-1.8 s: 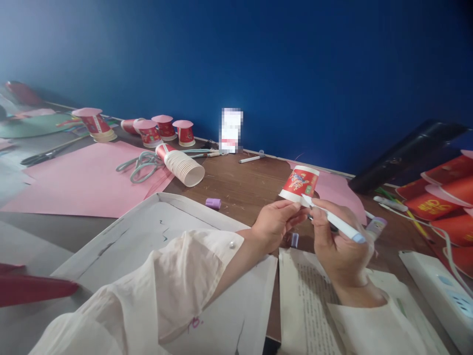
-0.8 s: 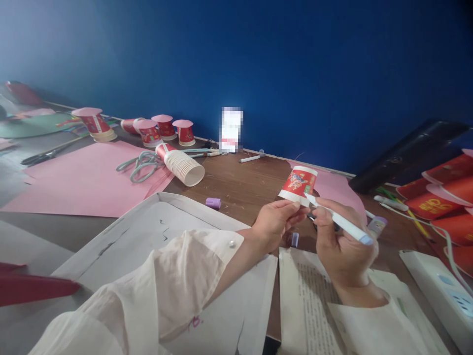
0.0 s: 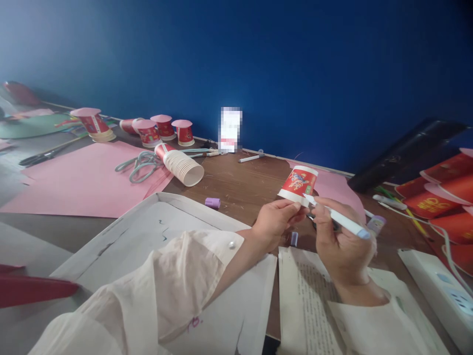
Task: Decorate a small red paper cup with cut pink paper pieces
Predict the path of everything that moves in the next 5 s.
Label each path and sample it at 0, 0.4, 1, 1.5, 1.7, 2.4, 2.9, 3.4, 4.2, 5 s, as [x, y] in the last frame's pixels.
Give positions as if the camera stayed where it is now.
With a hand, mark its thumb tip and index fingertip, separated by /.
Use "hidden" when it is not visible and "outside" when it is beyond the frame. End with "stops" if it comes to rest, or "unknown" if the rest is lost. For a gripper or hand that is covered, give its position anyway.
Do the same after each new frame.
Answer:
white marker with light blue end: [337, 217] [339, 217] [340, 217] [340, 217] [341, 217] [338, 217] [339, 216] [348, 216] stops
left hand: [307, 201]/[305, 205] [308, 201]/[305, 206] [307, 202]/[306, 206] [305, 203]/[305, 205] [305, 203]/[305, 205] [303, 200]/[305, 205] [298, 200]/[304, 203] stops
right hand: [320, 208]/[313, 202] [321, 208]/[314, 202] [322, 208]/[315, 202] [322, 208]/[315, 202] [321, 208]/[315, 203] [320, 208]/[313, 203] [320, 208]/[313, 204] [329, 208]/[322, 199] stops

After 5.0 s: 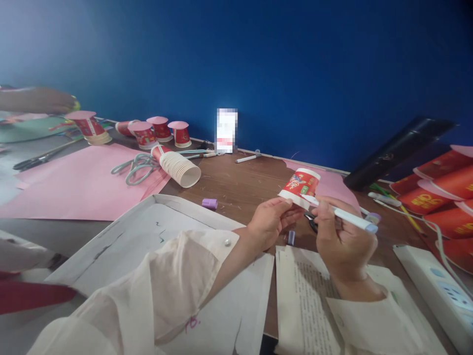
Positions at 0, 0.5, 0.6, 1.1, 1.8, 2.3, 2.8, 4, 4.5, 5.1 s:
small red paper cup: [300, 186] [299, 186] [300, 186] [300, 186] [300, 186] [300, 185] [299, 185] [299, 184] [296, 184] [322, 199]
white marker with light blue end: [339, 212] [341, 213] [341, 214] [342, 213] [343, 213] [345, 212] [346, 212] [349, 213] [353, 213] [357, 209]
right hand: [325, 205]/[316, 199] [323, 204]/[316, 199] [324, 204]/[316, 199] [326, 203]/[318, 198] [327, 203]/[318, 199] [329, 202]/[320, 198] [329, 203]/[321, 199] [332, 203]/[323, 199] [339, 203]/[328, 199] [342, 188]/[319, 186]

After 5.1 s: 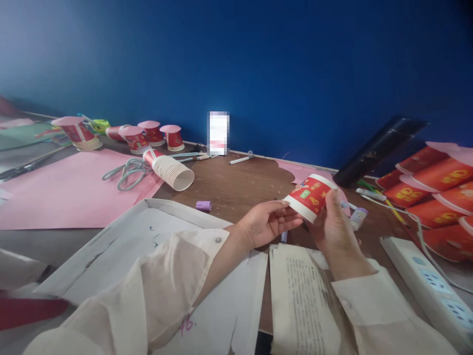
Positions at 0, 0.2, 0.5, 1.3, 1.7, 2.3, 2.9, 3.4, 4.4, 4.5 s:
small red paper cup: [310, 196] [309, 197] [303, 197] [283, 187] stops
white marker with light blue end: [342, 204] [339, 206] [332, 205] [326, 211] stops
left hand: [286, 203]/[293, 204] [289, 202]/[297, 204] [298, 209]/[300, 209] [281, 199]/[284, 200] [283, 199]/[286, 200] [284, 200]/[287, 200] [283, 200]/[286, 200] stops
right hand: [328, 185]/[307, 184] [327, 185]/[306, 185] [321, 187]/[305, 188] [307, 205]/[305, 198] [304, 206]/[300, 199] [302, 206]/[299, 198] [303, 204]/[299, 199] stops

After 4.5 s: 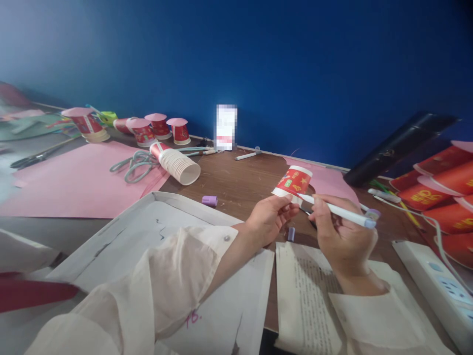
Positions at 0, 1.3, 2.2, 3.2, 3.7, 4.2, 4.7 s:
small red paper cup: [293, 184] [293, 184] [308, 189] [291, 182] stops
white marker with light blue end: [337, 210] [369, 208] hidden [333, 211] stops
left hand: [290, 196]/[292, 197] [287, 194]/[288, 197] [304, 206]/[308, 206] [292, 197]/[294, 197] stops
right hand: [317, 202]/[313, 197] [348, 193]/[340, 191] [325, 187]/[315, 190] [317, 204]/[309, 195] stops

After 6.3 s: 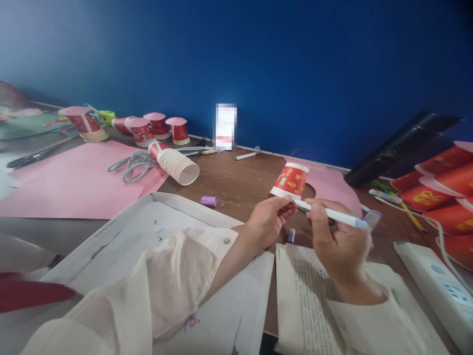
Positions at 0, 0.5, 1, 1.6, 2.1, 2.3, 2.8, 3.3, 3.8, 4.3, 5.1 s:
small red paper cup: [290, 181] [301, 188] [313, 190] [295, 183] stops
white marker with light blue end: [330, 213] [334, 201] [349, 201] [370, 201] [342, 207] stops
left hand: [290, 196]/[291, 198] [301, 204]/[305, 205] [309, 205]/[310, 205] [291, 198]/[296, 199] [294, 200]/[301, 201] [295, 200]/[301, 202] stops
right hand: [317, 206]/[307, 202] [322, 189]/[311, 191] [334, 184]/[308, 190] [358, 194]/[352, 185] [327, 203]/[320, 196] [325, 202]/[317, 195] [323, 202]/[315, 197] [321, 204]/[313, 200] [326, 202]/[317, 197] [323, 203]/[314, 202] [324, 203]/[315, 201]

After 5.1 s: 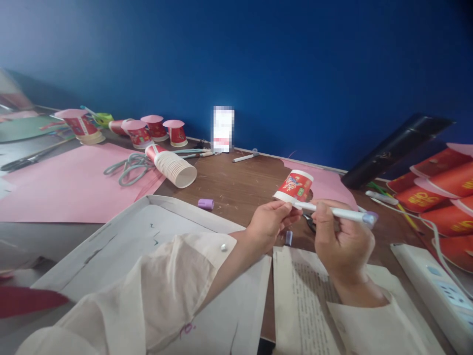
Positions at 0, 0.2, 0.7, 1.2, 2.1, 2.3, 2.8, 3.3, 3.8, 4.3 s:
white marker with light blue end: [334, 211] [337, 210] [332, 212] [336, 209] [337, 209] [337, 209] [338, 211] [340, 210] [335, 211] [346, 212]
right hand: [319, 206]/[311, 203] [323, 204]/[313, 201] [319, 205]/[311, 203] [322, 204]/[314, 200] [323, 203]/[316, 199] [322, 203]/[315, 199] [322, 204]/[314, 202] [324, 204]/[316, 201] [321, 204]/[313, 202] [332, 205]/[323, 201]

